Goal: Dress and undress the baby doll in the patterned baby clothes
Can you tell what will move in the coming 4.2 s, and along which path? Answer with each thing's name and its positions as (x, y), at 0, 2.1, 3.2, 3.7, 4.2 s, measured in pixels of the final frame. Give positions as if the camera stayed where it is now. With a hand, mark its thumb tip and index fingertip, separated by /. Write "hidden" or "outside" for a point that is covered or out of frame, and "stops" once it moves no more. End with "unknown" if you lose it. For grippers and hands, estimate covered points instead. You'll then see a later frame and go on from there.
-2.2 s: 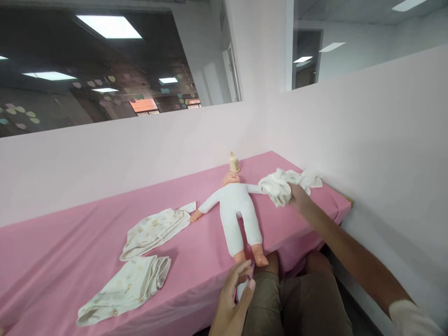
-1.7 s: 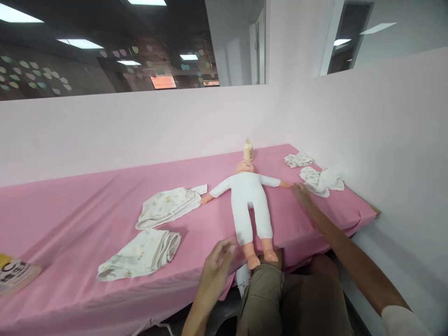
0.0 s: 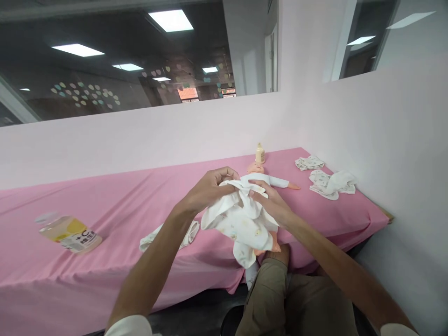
white baby shirt with yellow print: (240, 219) (279, 207) (274, 274) (247, 270) (236, 247)
left hand: (240, 187)/(238, 183) (294, 205)/(293, 211) (245, 237)/(254, 230) (212, 246)/(194, 250) (169, 222)/(180, 221)
right hand: (250, 192)/(248, 187) (264, 125)/(264, 134) (283, 230)/(269, 237) (308, 232)/(302, 243) (293, 227)/(292, 239)

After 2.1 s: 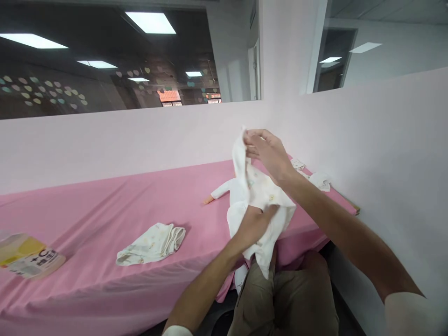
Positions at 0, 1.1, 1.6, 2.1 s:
white baby shirt with yellow print: (262, 201) (257, 261) (232, 261) (219, 239)
left hand: (277, 201)/(277, 207) (233, 234)/(241, 227) (202, 245)/(184, 251) (157, 225)/(168, 224)
right hand: (248, 131)/(249, 139) (268, 224)/(256, 232) (289, 225)/(285, 235) (276, 220)/(276, 231)

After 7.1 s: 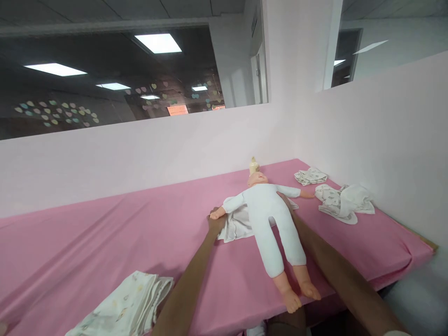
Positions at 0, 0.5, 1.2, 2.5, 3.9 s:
white baby shirt with yellow print: (238, 222) (237, 222) (234, 221) (230, 218) (236, 209)

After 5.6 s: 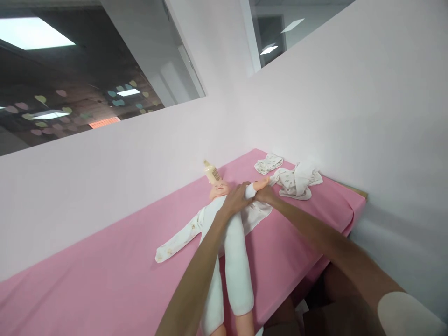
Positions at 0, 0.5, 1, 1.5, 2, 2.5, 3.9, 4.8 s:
white baby shirt with yellow print: (249, 213) (254, 212) (254, 210) (249, 213) (245, 212) (241, 212) (223, 221) (222, 229)
baby doll with white body: hidden (224, 221) (222, 222) (220, 224) (222, 229) (220, 233) stops
right hand: (251, 194)/(251, 187) (257, 186)/(257, 188) (262, 181)/(261, 184) (250, 199)/(248, 197) (247, 221)/(244, 216) (245, 226)/(245, 230) (225, 247)/(215, 242) (226, 205)/(223, 209)

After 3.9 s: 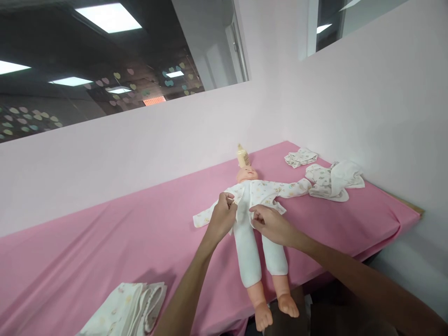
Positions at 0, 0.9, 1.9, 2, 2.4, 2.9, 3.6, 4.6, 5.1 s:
left hand: (235, 205)/(235, 200) (246, 190)/(241, 190) (244, 188)/(245, 189) (245, 188)/(245, 189) (245, 186)/(245, 186) (245, 186)/(246, 185) (243, 186)/(244, 187) (249, 184)/(250, 186) (249, 183)/(250, 190)
right hand: (255, 220)/(247, 214) (256, 186)/(252, 189) (255, 183)/(250, 186) (255, 183)/(250, 185) (255, 184)/(250, 183) (255, 183)/(249, 182) (255, 183)/(250, 183) (253, 183)/(249, 182) (255, 186)/(249, 192)

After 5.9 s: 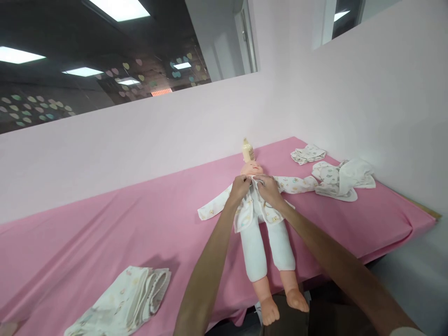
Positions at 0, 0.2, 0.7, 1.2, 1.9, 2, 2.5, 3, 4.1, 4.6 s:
left hand: (250, 181)/(252, 185) (246, 192)/(246, 191) (244, 190)/(246, 192) (247, 189)/(248, 192) (246, 194)/(250, 194) (247, 194)/(251, 193) (249, 190)/(253, 194) (250, 202)/(252, 195) (247, 206)/(248, 210) (251, 210)/(254, 212)
right hand: (260, 183)/(252, 179) (254, 186)/(257, 180) (261, 190)/(259, 191) (257, 184)/(253, 187) (253, 188)/(248, 192) (253, 190)/(249, 194) (255, 192)/(249, 191) (257, 199)/(254, 188) (266, 205)/(259, 202) (264, 206)/(256, 205)

